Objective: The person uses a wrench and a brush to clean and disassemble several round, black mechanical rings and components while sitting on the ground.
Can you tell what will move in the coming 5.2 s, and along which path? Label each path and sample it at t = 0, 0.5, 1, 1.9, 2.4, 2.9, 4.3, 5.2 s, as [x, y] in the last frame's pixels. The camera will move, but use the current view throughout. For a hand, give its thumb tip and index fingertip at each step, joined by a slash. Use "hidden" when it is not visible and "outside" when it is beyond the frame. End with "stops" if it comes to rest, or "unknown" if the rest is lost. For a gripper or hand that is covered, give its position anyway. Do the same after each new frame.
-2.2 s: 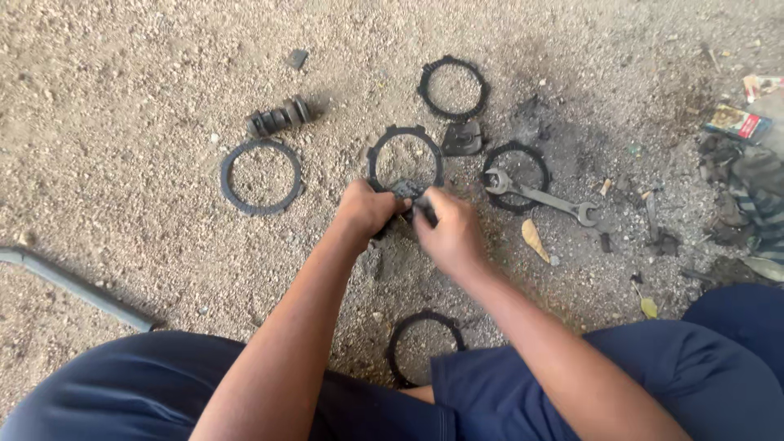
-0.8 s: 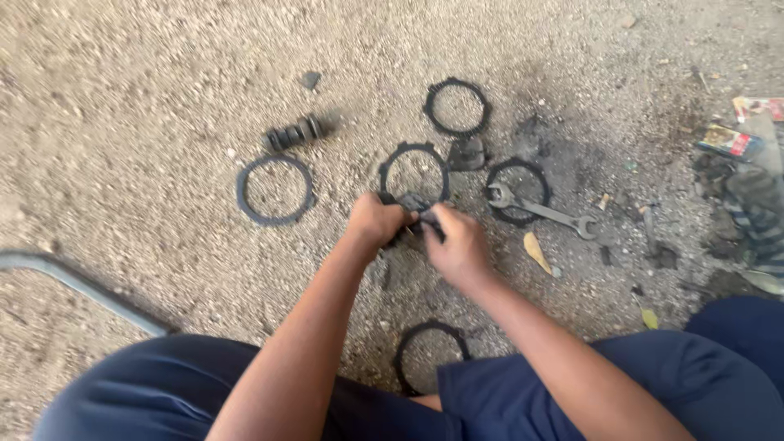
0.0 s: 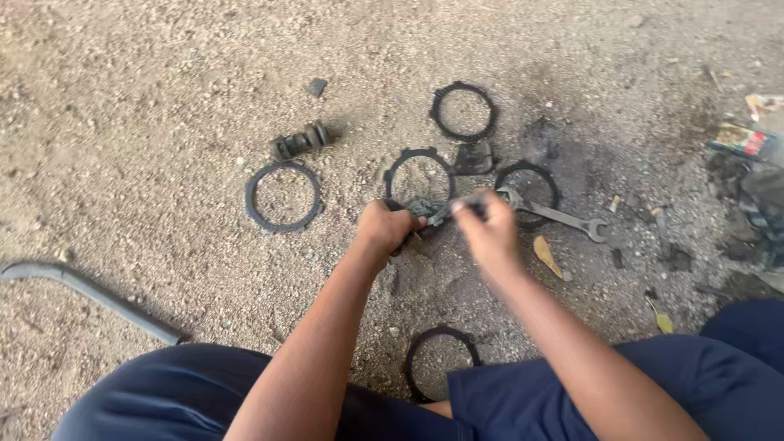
folded dark sandpaper piece: [472, 206] [441, 232] [456, 215] [458, 214] [453, 218] [446, 222] [462, 206] [446, 226]
right hand: [457, 211]/[459, 209] [434, 226]/[435, 218] [442, 224]/[442, 217] [445, 214]/[449, 216] [443, 216]/[447, 215] [438, 219]/[444, 218] [448, 212]/[455, 210] [444, 218]/[454, 213]

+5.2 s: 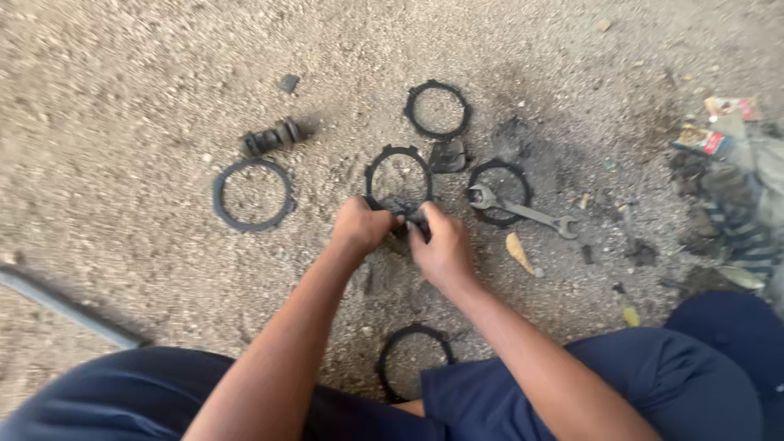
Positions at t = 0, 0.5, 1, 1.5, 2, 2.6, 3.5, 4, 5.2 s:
black toothed clutch ring: [398, 181] [396, 187] [400, 183] [400, 182] [399, 171] [401, 174] [411, 157] [424, 166] [428, 158]
folded dark sandpaper piece: [419, 224] [418, 229] [421, 223] [450, 202] [444, 200] [495, 209] [470, 192] [441, 211] [453, 204]
left hand: [401, 218]/[377, 224] [400, 222]/[380, 227] [400, 220]/[386, 224] [398, 220]/[379, 224] [399, 208]/[378, 213] [401, 209]/[378, 212] [421, 196]/[412, 204] [429, 204]/[424, 207] [430, 197]/[424, 202]
right hand: [417, 216]/[427, 211] [415, 225]/[417, 214] [414, 217]/[420, 215] [434, 199]/[438, 199] [456, 176]/[443, 176] [480, 208]/[486, 193] [464, 189]/[462, 177] [448, 196]/[459, 191] [462, 187]/[451, 187]

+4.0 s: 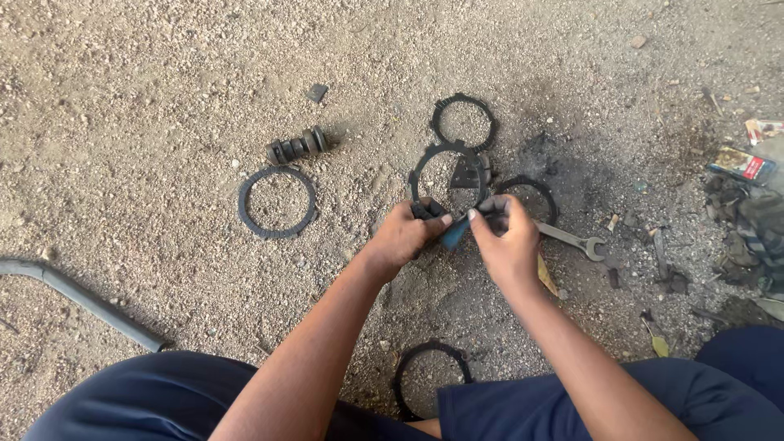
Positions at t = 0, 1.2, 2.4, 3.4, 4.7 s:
black toothed clutch ring: [448, 181] [453, 174] [446, 162] stops
folded dark sandpaper piece: [463, 228] [476, 220] [505, 184] [491, 204] [489, 202]
right hand: [472, 213]/[483, 208] [487, 204]/[475, 204] [507, 184]/[506, 175] [482, 197]/[489, 195] [480, 201]/[480, 192]

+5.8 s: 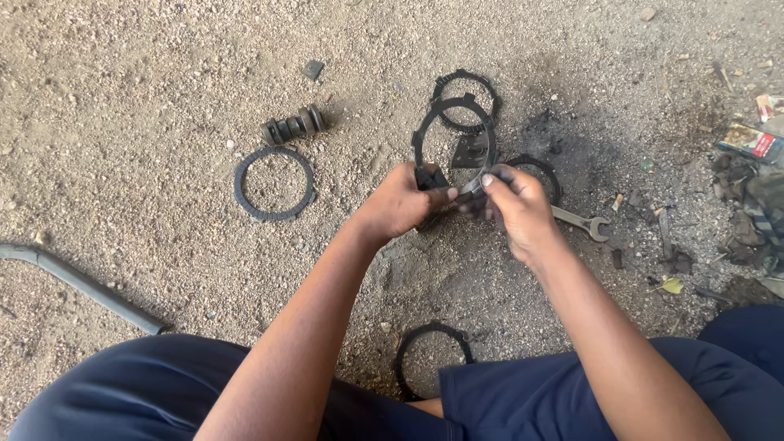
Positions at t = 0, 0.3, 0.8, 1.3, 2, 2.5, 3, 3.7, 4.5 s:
black toothed clutch ring: [454, 146] [457, 143] [456, 138] [449, 149] [433, 144] [437, 144] [440, 133] [443, 131] [448, 132]
folded dark sandpaper piece: [488, 187] [493, 192] [488, 186] [488, 180] [465, 196] [488, 181] [464, 184] [490, 176] [490, 180]
left hand: [456, 196]/[446, 204] [463, 196]/[453, 205] [454, 185]/[444, 192] [447, 179]/[446, 189] [439, 186]/[440, 192] [447, 183]/[448, 192] [446, 175]/[448, 180] [450, 174]/[451, 187] [455, 175]/[457, 188]
right hand: [488, 182]/[479, 185] [497, 167]/[481, 178] [488, 176]/[479, 171] [479, 179]/[482, 173] [465, 194]/[468, 178] [472, 181]/[478, 176] [463, 185]/[467, 178] [475, 170]/[482, 170] [477, 171]/[485, 176]

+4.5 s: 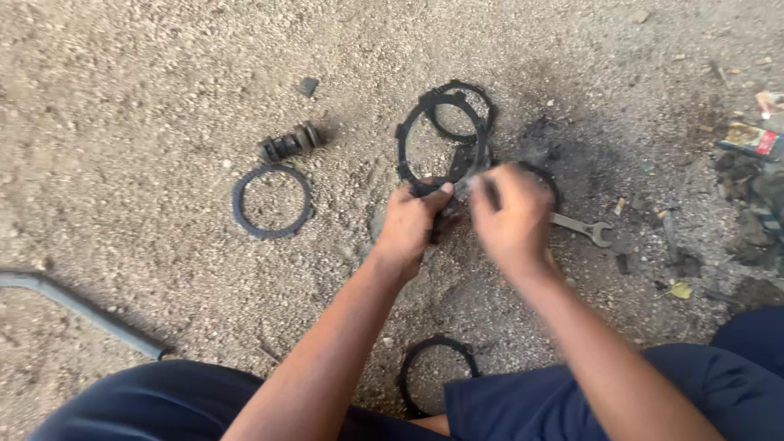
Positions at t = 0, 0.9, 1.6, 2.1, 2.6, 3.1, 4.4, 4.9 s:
black toothed clutch ring: [442, 142] [437, 152] [415, 135] [422, 147] [428, 146] [438, 152] [469, 141] [467, 143]
folded dark sandpaper piece: [486, 190] [491, 186] [538, 162] [522, 164] [511, 167] [494, 176] [512, 166] [510, 167]
left hand: [451, 185]/[453, 198] [439, 196]/[440, 198] [433, 177]/[449, 176] [422, 182]/[453, 169] [428, 180]/[440, 172] [448, 195]/[450, 177] [430, 179]/[441, 179] [426, 176]/[437, 177]
right hand: [473, 181]/[480, 186] [464, 186]/[473, 188] [525, 157]/[530, 155] [509, 161]/[514, 156] [500, 165]/[502, 161] [484, 175]/[489, 168] [505, 162]/[506, 156] [501, 164]/[502, 158]

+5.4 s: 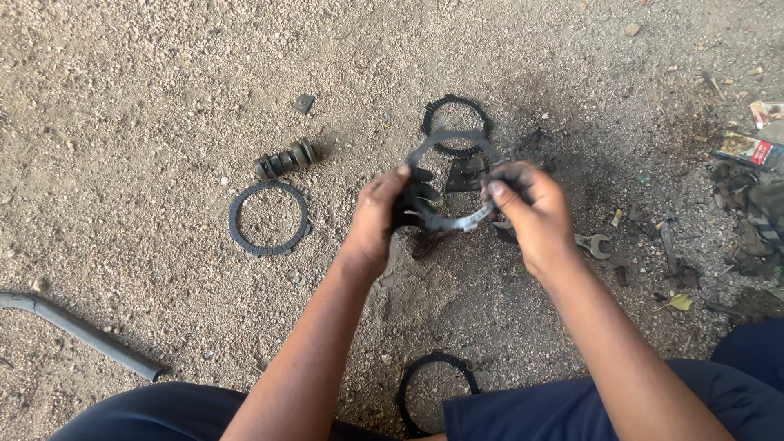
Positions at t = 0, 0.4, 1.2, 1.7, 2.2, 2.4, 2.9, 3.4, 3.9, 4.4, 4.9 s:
black toothed clutch ring: [452, 180] [438, 192] [419, 175] [421, 170] [409, 185] [399, 205] [403, 211] [404, 206] [407, 208] stops
folded dark sandpaper piece: [503, 190] [493, 196] [449, 219] [434, 233] [478, 210] [450, 232] [447, 236] [443, 232] [449, 231] [442, 237] [452, 230]
left hand: [405, 176]/[427, 185] [400, 160]/[416, 181] [377, 156]/[400, 164] [376, 151]/[397, 162] [371, 166]/[391, 180] [368, 183]/[363, 189] [385, 201]/[371, 216] [382, 212]/[371, 219] stops
right hand: [494, 187]/[492, 179] [481, 192]/[486, 179] [446, 218]/[449, 211] [432, 242]/[434, 231] [466, 211]/[469, 201] [439, 233]/[441, 221] [442, 237]/[444, 225] [435, 234]/[436, 232] [438, 235]/[448, 226] [432, 240]/[434, 233] [439, 236]/[442, 232]

